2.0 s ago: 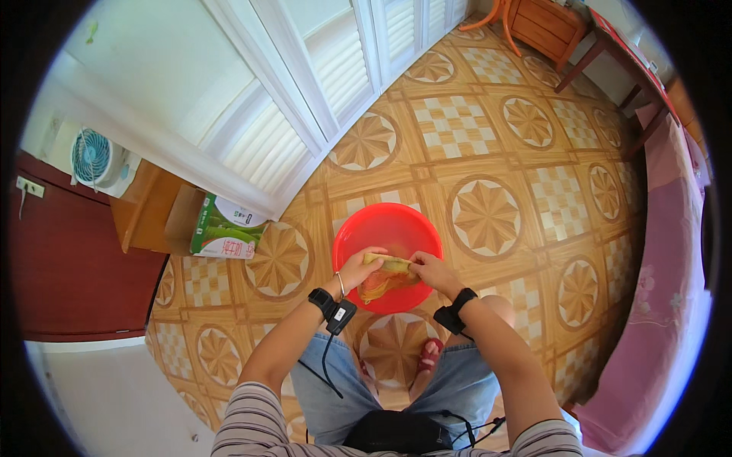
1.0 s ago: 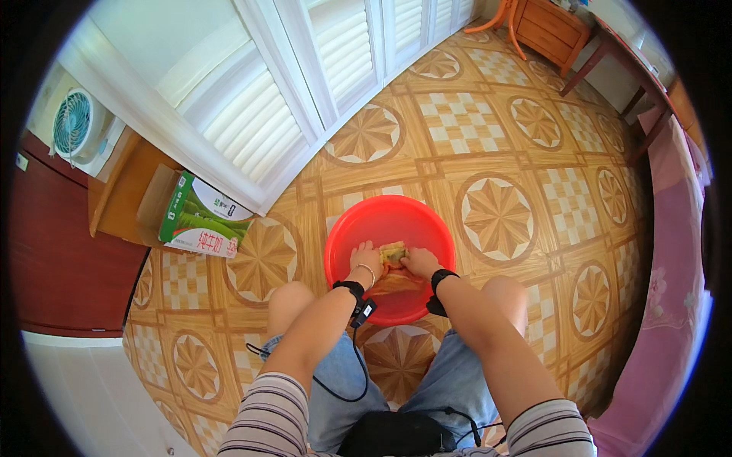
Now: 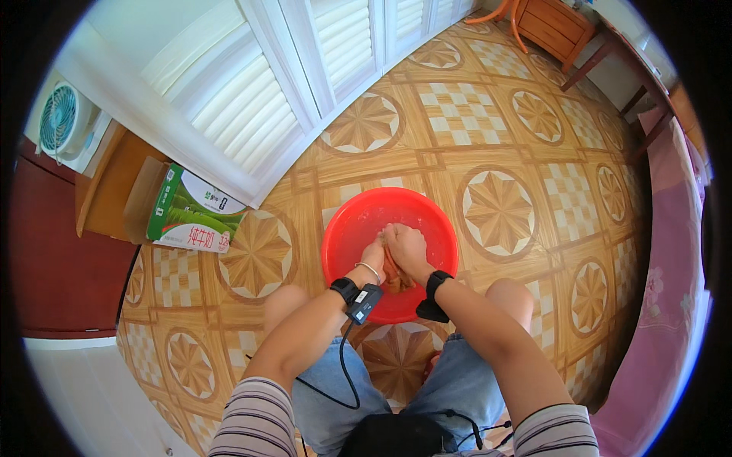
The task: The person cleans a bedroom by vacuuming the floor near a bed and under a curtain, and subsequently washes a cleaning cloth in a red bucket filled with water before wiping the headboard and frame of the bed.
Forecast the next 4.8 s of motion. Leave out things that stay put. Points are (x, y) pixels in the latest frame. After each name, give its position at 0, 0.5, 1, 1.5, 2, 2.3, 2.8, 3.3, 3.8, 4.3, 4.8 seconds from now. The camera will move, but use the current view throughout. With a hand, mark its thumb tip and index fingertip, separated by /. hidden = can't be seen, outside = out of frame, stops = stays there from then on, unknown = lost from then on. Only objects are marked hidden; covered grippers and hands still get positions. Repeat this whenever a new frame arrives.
orange and yellow striped cloth: (393, 272) (392, 274) (394, 255) (388, 267) (396, 268) (394, 266) (393, 259) (391, 257) (388, 256) (409, 240) (387, 258)
left hand: (379, 229)/(394, 233) (384, 229)/(399, 236) (379, 222)/(388, 235) (380, 227)/(394, 234) (378, 224)/(394, 243) (376, 249)/(375, 242) (379, 229)/(383, 235) (383, 226)/(398, 236) (376, 218)/(382, 229) (383, 242)/(379, 238) (376, 240)/(364, 231)
right hand: (390, 223)/(394, 237) (388, 230)/(396, 239) (409, 214)/(402, 230) (393, 229)/(398, 241) (407, 233)/(410, 244) (409, 258)/(417, 249) (399, 244)/(398, 242) (384, 232)/(389, 239) (395, 241)/(397, 251) (419, 215)/(414, 220) (403, 270)/(410, 241)

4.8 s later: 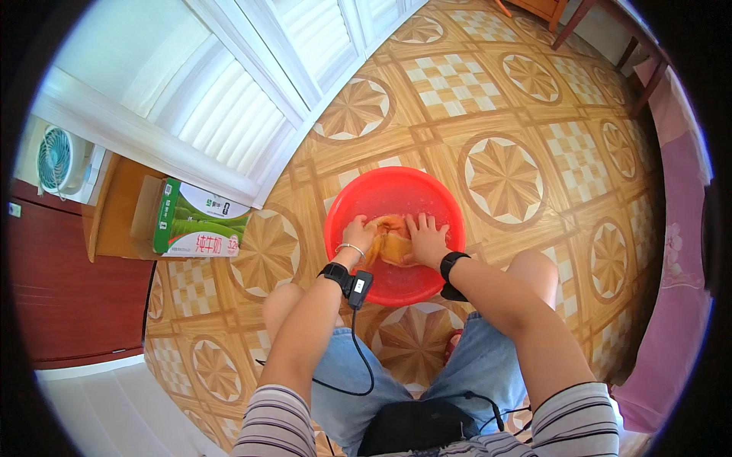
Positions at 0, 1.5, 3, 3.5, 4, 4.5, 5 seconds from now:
orange and yellow striped cloth: (390, 240) hidden hidden (388, 226) (391, 236) (387, 208) (380, 218)
left hand: (375, 223)/(363, 216) (368, 223)/(386, 227) (360, 212)/(377, 215) (367, 212)/(367, 216) (384, 233)/(361, 212) (369, 205)/(369, 189) (350, 194)/(371, 189)
right hand: (407, 251)/(410, 219) (374, 219)/(384, 219) (359, 221)/(368, 221) (403, 221)/(413, 212) (408, 237)/(403, 214) (407, 193)/(401, 206) (393, 206)/(372, 216)

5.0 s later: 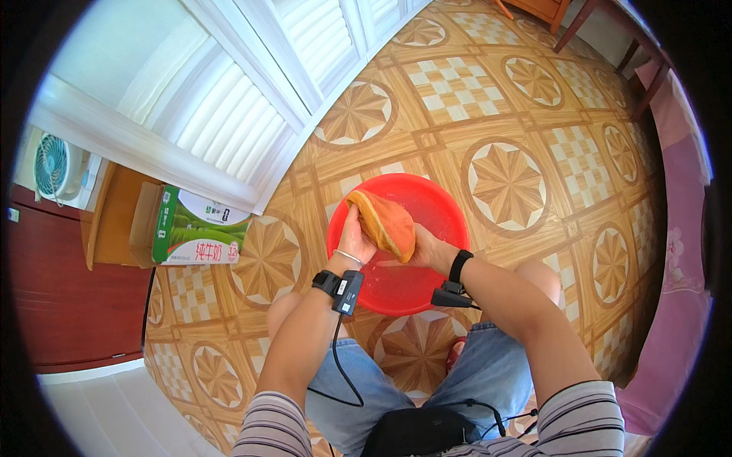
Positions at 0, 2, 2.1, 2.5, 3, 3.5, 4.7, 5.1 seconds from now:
orange and yellow striped cloth: (385, 225) (391, 239) (389, 242) (394, 226) (392, 238) (391, 244) (381, 236) (389, 237)
left hand: (355, 200)/(376, 196) (385, 208)/(383, 214) (382, 209)/(381, 217) (371, 196)/(381, 197) (359, 191)/(377, 178) (382, 197)/(391, 196) (350, 192)/(382, 164) (375, 189)/(382, 179)
right hand: (398, 212)/(377, 223) (398, 258)/(406, 239) (398, 258)/(404, 238) (386, 234)/(393, 236) (399, 212)/(376, 229) (376, 263)/(387, 264) (395, 214)/(364, 244) (380, 234)/(379, 248)

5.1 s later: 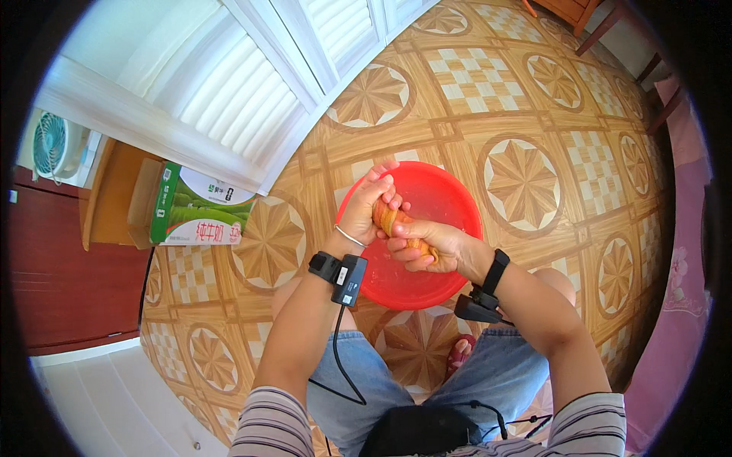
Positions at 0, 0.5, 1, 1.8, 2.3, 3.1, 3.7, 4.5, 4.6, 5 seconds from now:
orange and yellow striped cloth: (401, 230) (395, 235) (399, 233) (398, 197) (393, 195) (412, 199) (376, 184) (380, 187) (378, 187) (398, 185)
left hand: (389, 177)/(397, 167) (397, 199)/(399, 195) (396, 202)/(397, 198) (374, 173)/(377, 167) (388, 193)/(378, 172) (396, 203)/(405, 180) (373, 177)/(380, 168) (369, 191)/(373, 164) (360, 188)/(378, 173) (333, 168)/(355, 154)
right hand: (393, 226)/(390, 240) (393, 255)/(406, 258) (401, 248)/(408, 252) (406, 196)/(398, 202) (425, 169)/(412, 179) (424, 145)/(402, 161) (399, 171)/(394, 177) (418, 158)/(412, 150) (426, 147)/(400, 154) (446, 130)/(430, 124)

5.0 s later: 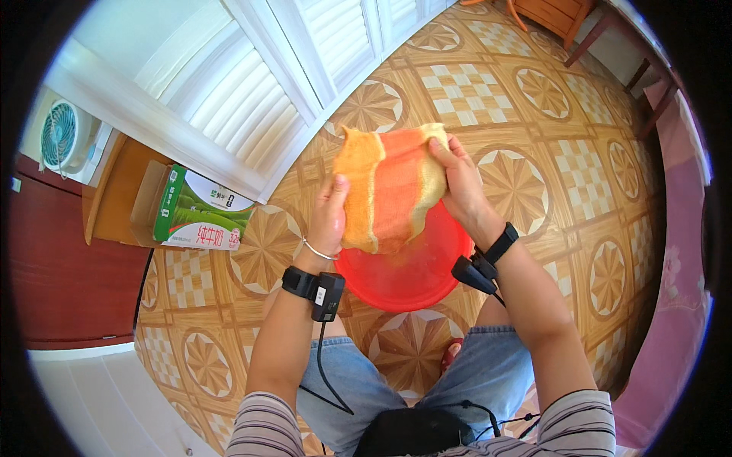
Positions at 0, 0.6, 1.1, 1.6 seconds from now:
orange and yellow striped cloth: (389, 189) (381, 214) (404, 208) (462, 349)
left hand: (329, 173)/(350, 161) (337, 189)/(370, 196) (369, 229)/(374, 226) (408, 373)/(409, 344)
right hand: (432, 137)/(418, 133) (370, 218)/(374, 194) (411, 209)/(426, 193) (501, 360)/(523, 326)

